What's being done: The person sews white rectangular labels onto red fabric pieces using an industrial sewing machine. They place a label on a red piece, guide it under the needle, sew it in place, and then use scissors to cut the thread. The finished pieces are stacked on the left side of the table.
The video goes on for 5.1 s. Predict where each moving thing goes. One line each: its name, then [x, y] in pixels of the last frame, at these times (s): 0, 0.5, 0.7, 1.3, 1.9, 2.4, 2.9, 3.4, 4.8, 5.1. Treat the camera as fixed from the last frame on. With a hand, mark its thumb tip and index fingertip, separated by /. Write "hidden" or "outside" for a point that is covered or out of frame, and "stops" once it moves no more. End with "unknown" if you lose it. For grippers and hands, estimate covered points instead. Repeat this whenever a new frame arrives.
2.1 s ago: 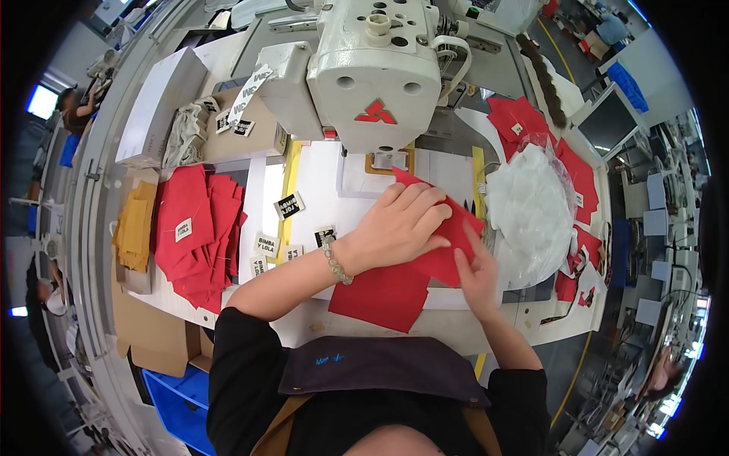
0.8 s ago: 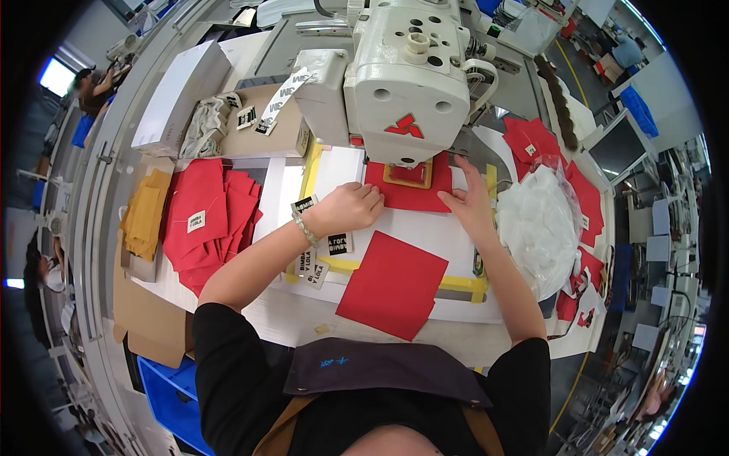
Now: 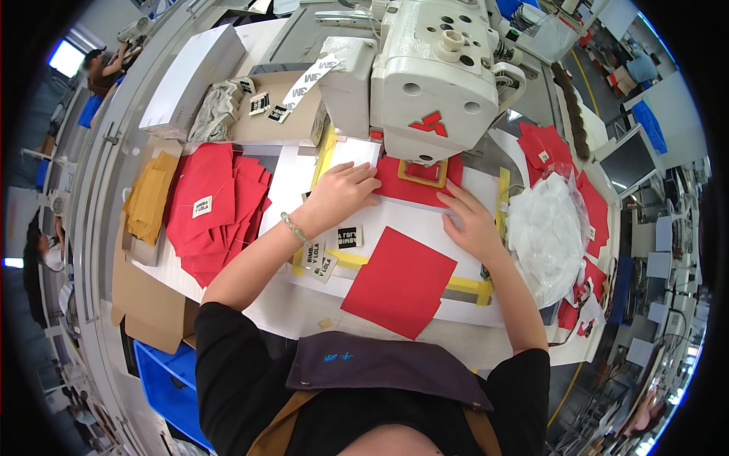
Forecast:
left hand: [374, 203]/[376, 185] [373, 202]/[376, 184] [374, 203]/[373, 189] [374, 204]/[372, 191] [374, 205]/[371, 191] [374, 204]/[372, 190] [371, 205]/[370, 191] [372, 206]/[367, 196] [345, 234]/[366, 235] [354, 232]/[362, 235]
right hand: [447, 217]/[441, 195] [444, 219]/[441, 195] [444, 219]/[441, 196] [463, 210]/[458, 198] [461, 207]/[457, 195] [466, 208]/[459, 189] [464, 221]/[457, 211] [463, 222]/[459, 215] [457, 217]/[451, 205] [434, 231]/[431, 216]

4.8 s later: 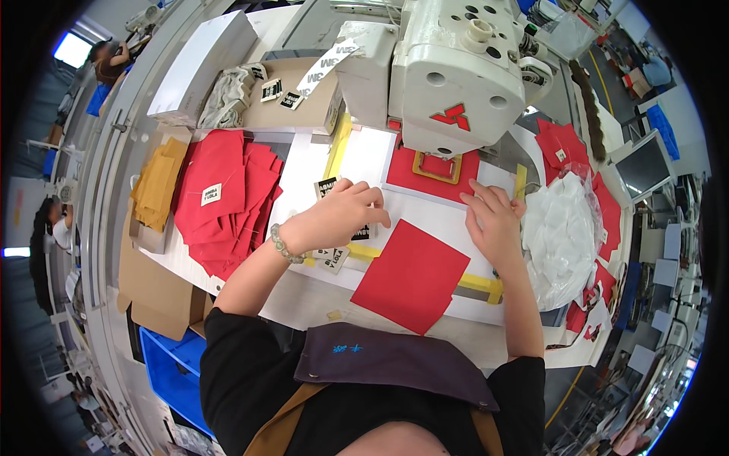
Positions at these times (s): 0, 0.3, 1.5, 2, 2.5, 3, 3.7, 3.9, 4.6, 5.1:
white BIMBA Y LOLA label: [362, 231] [364, 231] [389, 207] [425, 195] [439, 167] stops
left hand: [358, 224]/[379, 226] [367, 223]/[375, 226] [375, 231]/[389, 220] [406, 226]/[416, 189] [421, 213]/[427, 167] [423, 221]/[433, 173] [414, 207]/[427, 169] [415, 206]/[428, 169] [415, 198]/[408, 148] [420, 199]/[410, 150]
right hand: [472, 212]/[467, 199] [448, 225]/[447, 209] [419, 230]/[416, 215] [437, 198]/[433, 186] [446, 164]/[443, 162] [443, 160]/[446, 158] [461, 181]/[456, 175] [459, 190]/[453, 177] [447, 196]/[434, 171] [442, 188]/[432, 171]

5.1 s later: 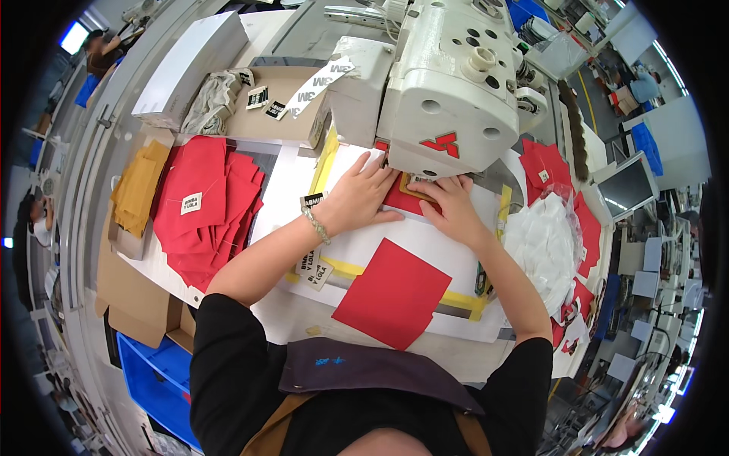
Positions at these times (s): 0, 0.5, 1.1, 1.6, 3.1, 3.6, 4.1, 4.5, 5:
white BIMBA Y LOLA label: [418, 182] [420, 183] [420, 186] hidden [401, 176] [404, 181] stops
left hand: [401, 217]/[394, 167] [402, 216]/[393, 168] [401, 219]/[396, 167] [401, 201]/[393, 159] [377, 189]/[383, 180] [388, 193]/[403, 189] [384, 190]/[408, 190] [380, 191]/[391, 185] [383, 194]/[396, 189]
right hand: [424, 206]/[415, 189] [436, 213]/[421, 190] [438, 209]/[421, 192] [440, 194]/[425, 178] [452, 203]/[447, 196] [436, 214]/[428, 195] [428, 208]/[416, 185] stops

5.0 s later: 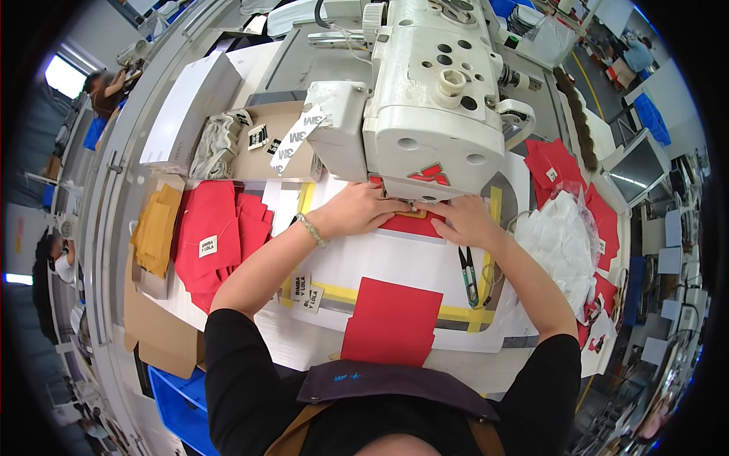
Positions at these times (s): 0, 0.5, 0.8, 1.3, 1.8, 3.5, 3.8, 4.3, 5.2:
red fabric piece: [415, 217] [415, 217] [415, 217] [415, 217] [415, 217] [411, 247] [410, 249] [405, 257] [376, 289]
white BIMBA Y LOLA label: [411, 206] [407, 206] [410, 203] hidden hidden [414, 256] [414, 256] [417, 259] [396, 282]
green and black thread snips: [469, 276] [469, 276] [469, 276] [469, 276] [469, 276] [469, 276] [483, 275] [491, 258] [431, 233]
left hand: [391, 218]/[403, 211] [384, 217]/[405, 209] [384, 212]/[405, 205] [382, 201]/[394, 195] [378, 208]/[382, 192] [370, 281]/[386, 269] [360, 270]/[379, 259] [380, 282]/[390, 276] [382, 325]/[396, 317]
right hand: [436, 224]/[423, 209] [435, 223]/[421, 211] [442, 212]/[437, 201] [444, 189]/[446, 184] [449, 223]/[446, 213] [466, 279]/[484, 269] [485, 278]/[494, 274] [490, 261]/[494, 229] [430, 232]/[422, 218]

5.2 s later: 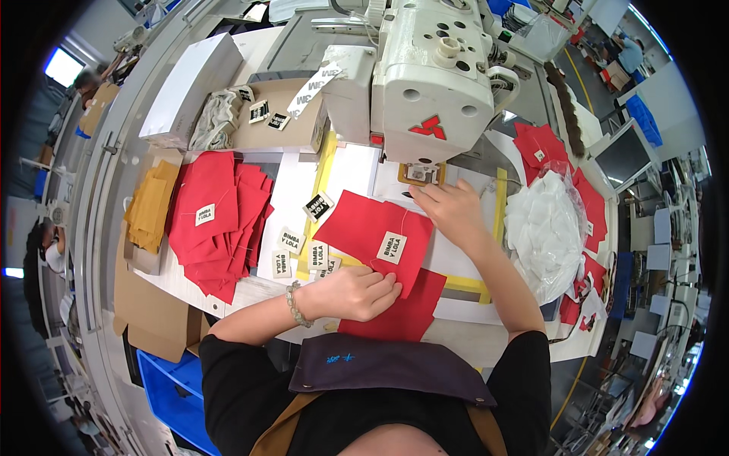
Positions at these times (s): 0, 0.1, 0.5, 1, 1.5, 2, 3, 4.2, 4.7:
red fabric piece: [378, 237] [378, 232] [364, 196] [393, 229] [415, 244] [423, 260] [425, 268] [403, 242] [404, 234]
white BIMBA Y LOLA label: [392, 247] [391, 245] [393, 248] [396, 253] [416, 277] [422, 277] [427, 282] hidden hidden
green and black thread snips: [426, 201] [431, 201] [444, 209] stops
left hand: [378, 291]/[392, 282] [377, 282]/[390, 273] [347, 187]/[345, 185] [346, 295]/[347, 291] [344, 305]/[346, 297] [348, 304]/[350, 295] [351, 306]/[356, 298] [384, 233]/[389, 222] [357, 225]/[365, 219]
right hand: [424, 204]/[417, 189] [426, 205]/[424, 188] [438, 215]/[424, 226] [447, 210]/[409, 213] [484, 252]/[445, 248] [490, 256]/[451, 253] [494, 261]/[459, 252] [449, 271]/[461, 224] [444, 282]/[469, 235]

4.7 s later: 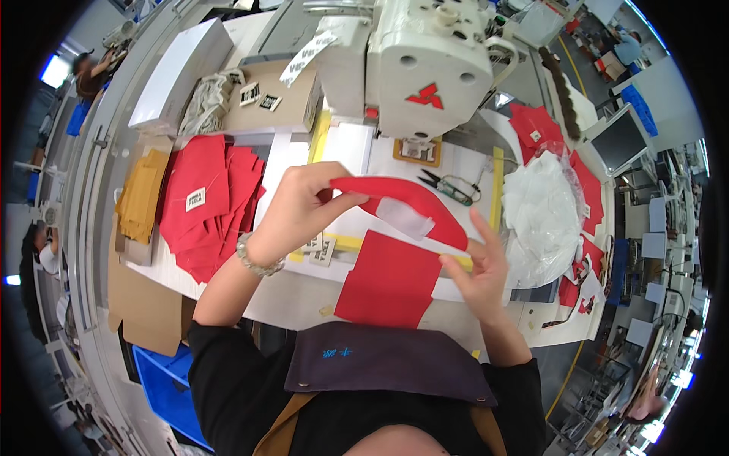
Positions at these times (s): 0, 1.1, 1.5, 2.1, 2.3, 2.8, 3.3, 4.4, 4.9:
red fabric piece: [402, 205] [198, 198] [209, 194] stops
white translucent backing patch: hidden hidden hidden hidden hidden hidden [450, 212] [425, 231] [427, 226]
left hand: [352, 202]/[359, 195] [168, 224]/[163, 213] [245, 194]/[241, 173] [360, 201]/[374, 185] [356, 203]/[370, 187] [362, 206]/[377, 189] [415, 227]/[430, 203] [416, 257]/[426, 208] [408, 240]/[417, 219]
right hand: [442, 260]/[467, 211] [438, 275]/[439, 257] [475, 238]/[479, 225] [506, 183]/[504, 178] [508, 185]/[507, 176] [513, 181]/[515, 176] [464, 211]/[469, 211] [438, 230]/[438, 243] [441, 228]/[435, 247]

